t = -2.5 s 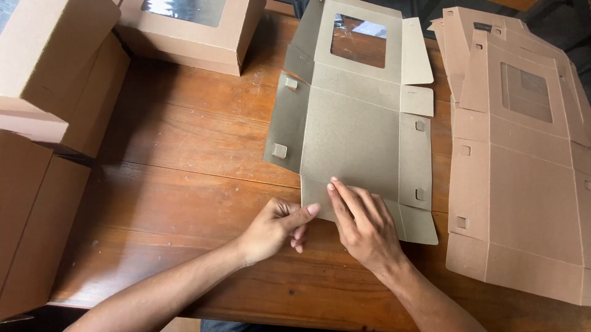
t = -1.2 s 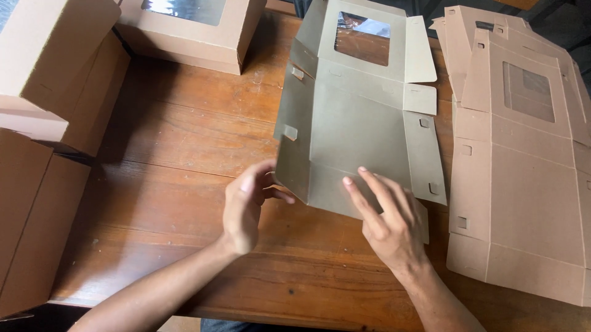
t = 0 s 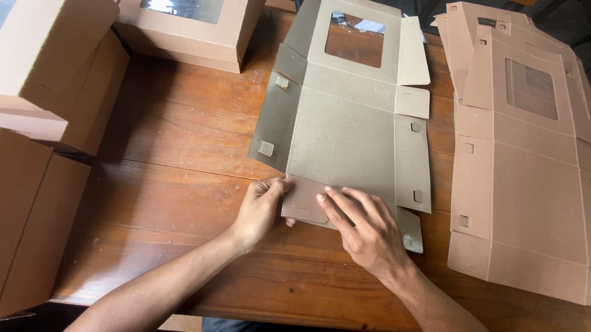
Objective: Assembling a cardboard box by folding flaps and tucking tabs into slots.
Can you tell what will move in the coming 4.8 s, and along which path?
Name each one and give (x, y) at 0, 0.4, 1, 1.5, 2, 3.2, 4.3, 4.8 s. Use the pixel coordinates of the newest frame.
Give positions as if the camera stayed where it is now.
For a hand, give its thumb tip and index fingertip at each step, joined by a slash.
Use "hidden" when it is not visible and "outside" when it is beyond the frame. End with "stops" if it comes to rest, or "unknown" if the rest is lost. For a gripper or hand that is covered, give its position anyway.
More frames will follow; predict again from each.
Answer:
unfolded cardboard box blank with window: (348, 111) (346, 113) (349, 110) (353, 109) (357, 108) (338, 139) (340, 134) (347, 129)
left hand: (289, 182)/(293, 199) (287, 176)/(275, 196) (299, 181)/(285, 218) (307, 186)/(283, 231) (312, 193)/(288, 229) (294, 175)/(283, 166) (293, 189)/(295, 160) (301, 184)/(290, 204)
right hand: (341, 213)/(320, 198) (346, 208)/(320, 198) (339, 205)/(326, 192) (344, 201)/(332, 188) (353, 203)/(334, 188) (313, 307)/(311, 245) (307, 274)/(296, 213) (314, 257)/(313, 203)

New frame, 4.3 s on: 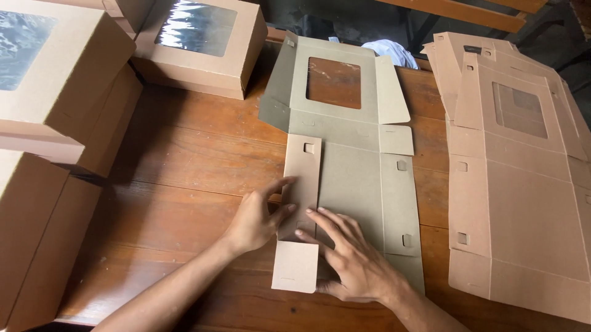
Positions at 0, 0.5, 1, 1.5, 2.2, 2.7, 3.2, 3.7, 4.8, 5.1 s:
unfolded cardboard box blank with window: (337, 155) (343, 150) (340, 151) (342, 151) (338, 159) (334, 162) (329, 162) (319, 162) (317, 173) (315, 172)
left hand: (293, 207)/(295, 179) (300, 203)/(290, 222) (300, 201)/(291, 229) (302, 205)/(287, 230) (289, 186)/(285, 214) (283, 183)/(286, 203) (276, 179)/(283, 193) (263, 175)/(261, 193) (263, 170)/(253, 190) (265, 166)/(257, 185)
right hand: (307, 290)/(296, 231) (314, 275)/(312, 220) (324, 271)/(318, 229) (322, 270)/(318, 227) (328, 276)/(313, 252) (323, 288)/(310, 261) (320, 301)/(306, 268) (314, 297)/(304, 273) (312, 326)/(287, 288) outside/(288, 299)

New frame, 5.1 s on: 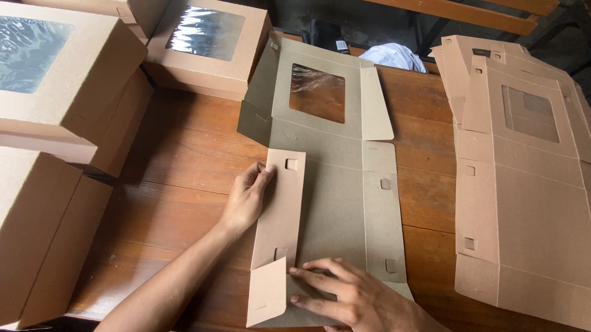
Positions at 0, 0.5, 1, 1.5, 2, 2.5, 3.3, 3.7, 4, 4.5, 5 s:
unfolded cardboard box blank with window: (319, 173) (318, 173) (316, 174) (314, 175) (313, 177) (310, 184) (330, 169) (328, 163) (336, 158) (351, 156) (356, 151)
left hand: (271, 167)/(262, 186) (267, 161)/(255, 185) (266, 163)/(258, 183) (262, 162)/(255, 179) (259, 160)/(257, 171) (258, 158)/(255, 174) (282, 141)/(281, 149) (277, 139)/(280, 145) (287, 148)/(291, 149) (298, 160)/(290, 182) (299, 163)/(298, 172)
right hand: outside/(291, 299) (309, 330)/(291, 299) outside/(291, 300) (310, 327)/(290, 302) (315, 325)/(293, 308) (383, 215)/(403, 184) (389, 154)/(415, 142) (387, 154)/(414, 128) (399, 147)/(417, 126) (416, 146)/(434, 128) (421, 144)/(440, 127)

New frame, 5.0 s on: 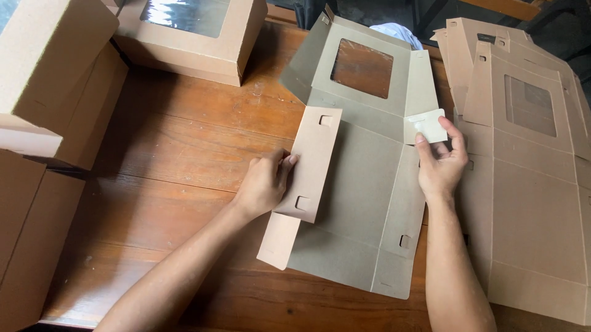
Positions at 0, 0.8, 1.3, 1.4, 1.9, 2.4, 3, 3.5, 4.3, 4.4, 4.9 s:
unfolded cardboard box blank with window: (354, 144) (357, 142) (359, 140) (355, 138) (346, 146) (340, 147) (339, 146) (333, 154) (328, 157) stops
left hand: (292, 157)/(291, 165) (294, 162)/(289, 139) (277, 150)/(277, 128) (281, 146)/(285, 134) (313, 166)/(305, 182) (316, 154)/(310, 169) (293, 159)/(290, 171) (301, 156)/(303, 170) (282, 141)/(284, 172) (280, 146)/(280, 174) (280, 138)/(280, 167)
right hand: (421, 137)/(442, 121) (425, 136)/(446, 118) (429, 137)/(446, 120) (427, 137)/(441, 120) (422, 136)/(437, 117) (403, 144)/(431, 118) (367, 152)/(387, 124) (314, 209)/(309, 169) (305, 223)/(298, 181) (304, 226)/(295, 184) (301, 232)/(290, 187)

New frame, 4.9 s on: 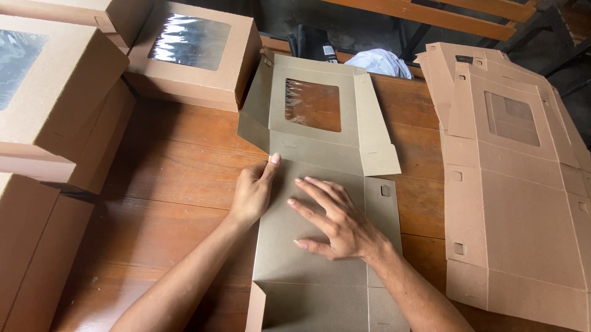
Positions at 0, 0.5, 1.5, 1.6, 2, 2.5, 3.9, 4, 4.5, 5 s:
unfolded cardboard box blank with window: (318, 176) (315, 178) (313, 179) (311, 178) (298, 170) (306, 164) (327, 151) (327, 150) (333, 152) (332, 151)
left hand: (276, 158)/(276, 184) (272, 156)/(272, 186) (262, 159)/(267, 181) (260, 160)/(265, 179) (243, 148)/(251, 165) (261, 151)/(260, 159) (286, 165)/(286, 172) (286, 164)/(287, 172) (283, 175)/(272, 191) (279, 170)/(277, 190)
right hand: (297, 244)/(285, 202) (296, 248)/(284, 207) (295, 251)/(282, 212) (296, 250)/(283, 211) (304, 233)/(297, 198) (303, 225)/(300, 188) (312, 203)/(322, 165) (313, 203)/(321, 165) (315, 198)/(327, 163) (315, 196)/(330, 161)

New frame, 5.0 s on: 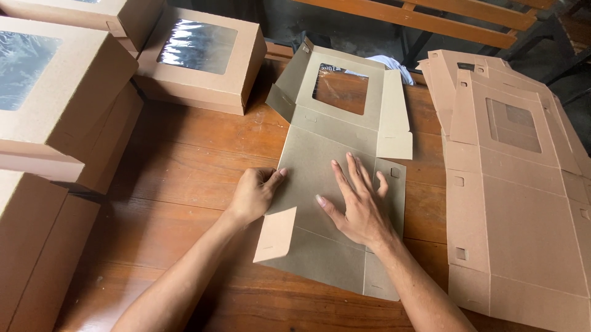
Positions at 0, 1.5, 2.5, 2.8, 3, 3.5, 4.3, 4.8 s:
unfolded cardboard box blank with window: (334, 155) (349, 140) (339, 147) stops
left hand: (282, 173)/(279, 192) (305, 193)/(301, 179) (287, 202)/(289, 188) (293, 205)/(297, 172) (295, 219)/(297, 176) (295, 218)/(297, 170) (289, 220)/(294, 169) (294, 202)/(297, 175)
right hand: (318, 199)/(332, 164) (308, 229)/(303, 187) (302, 243)/(294, 203) (302, 242)/(295, 198) stops

